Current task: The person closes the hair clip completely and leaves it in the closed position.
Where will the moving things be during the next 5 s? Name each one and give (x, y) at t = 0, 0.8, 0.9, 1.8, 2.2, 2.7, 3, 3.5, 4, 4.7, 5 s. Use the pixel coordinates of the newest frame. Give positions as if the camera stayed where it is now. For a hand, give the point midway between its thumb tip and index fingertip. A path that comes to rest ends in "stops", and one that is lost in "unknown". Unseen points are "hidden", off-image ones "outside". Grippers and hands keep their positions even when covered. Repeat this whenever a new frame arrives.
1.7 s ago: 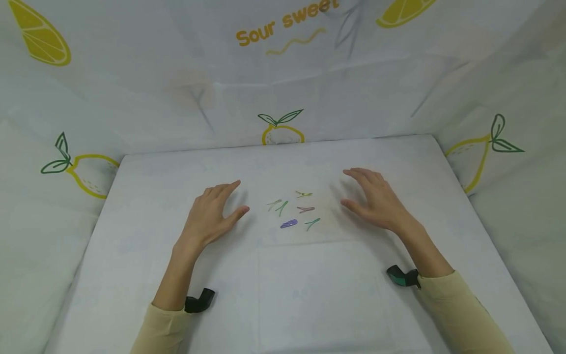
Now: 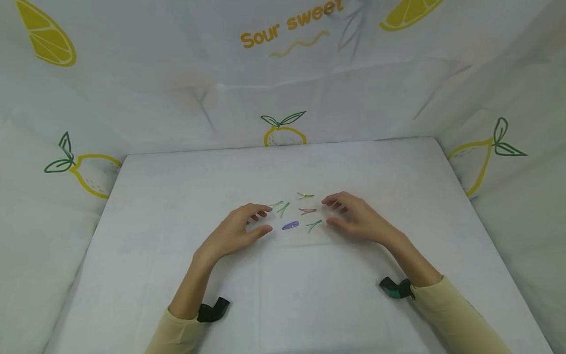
left hand: (277, 221) (289, 231) (290, 233) (304, 239) (307, 237) (310, 235) (311, 233) (314, 231) stops
right hand: (333, 214) (330, 221) stops

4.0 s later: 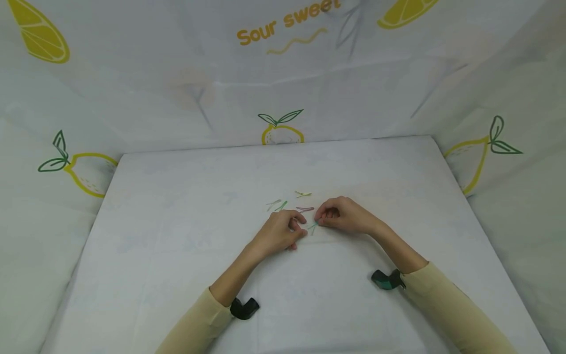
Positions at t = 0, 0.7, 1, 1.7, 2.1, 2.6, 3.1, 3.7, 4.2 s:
teal snap hair clip: (313, 226) (312, 225) (312, 223) (311, 220) (309, 218) stops

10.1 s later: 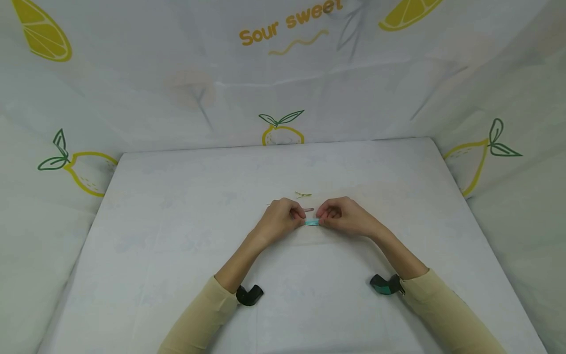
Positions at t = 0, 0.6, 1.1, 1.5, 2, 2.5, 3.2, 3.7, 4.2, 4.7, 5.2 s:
left hand: (311, 222) (308, 215) (306, 211) (305, 212) (305, 212) (305, 210) (306, 213) (307, 214) (306, 214) (305, 212) (308, 209)
right hand: (326, 222) (326, 212) (323, 210) (321, 210) (321, 211) (321, 211) (320, 211) (321, 211) (321, 211) (321, 209) (319, 206)

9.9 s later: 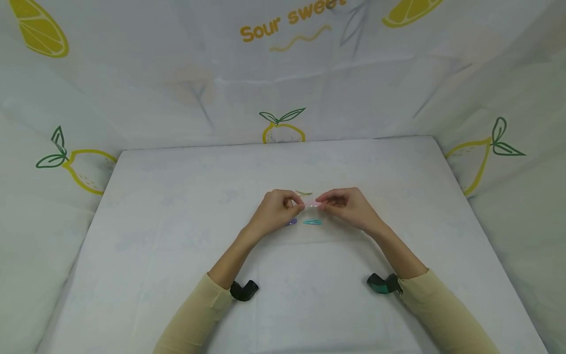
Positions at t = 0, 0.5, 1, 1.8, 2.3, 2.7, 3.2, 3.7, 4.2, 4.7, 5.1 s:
left hand: (309, 208) (309, 212) (308, 215) (309, 216) (310, 217) (309, 216) (308, 210) (303, 200) (300, 195) stops
right hand: (326, 206) (326, 211) (326, 215) (326, 216) (326, 217) (325, 215) (325, 208) (324, 199) (322, 196) stops

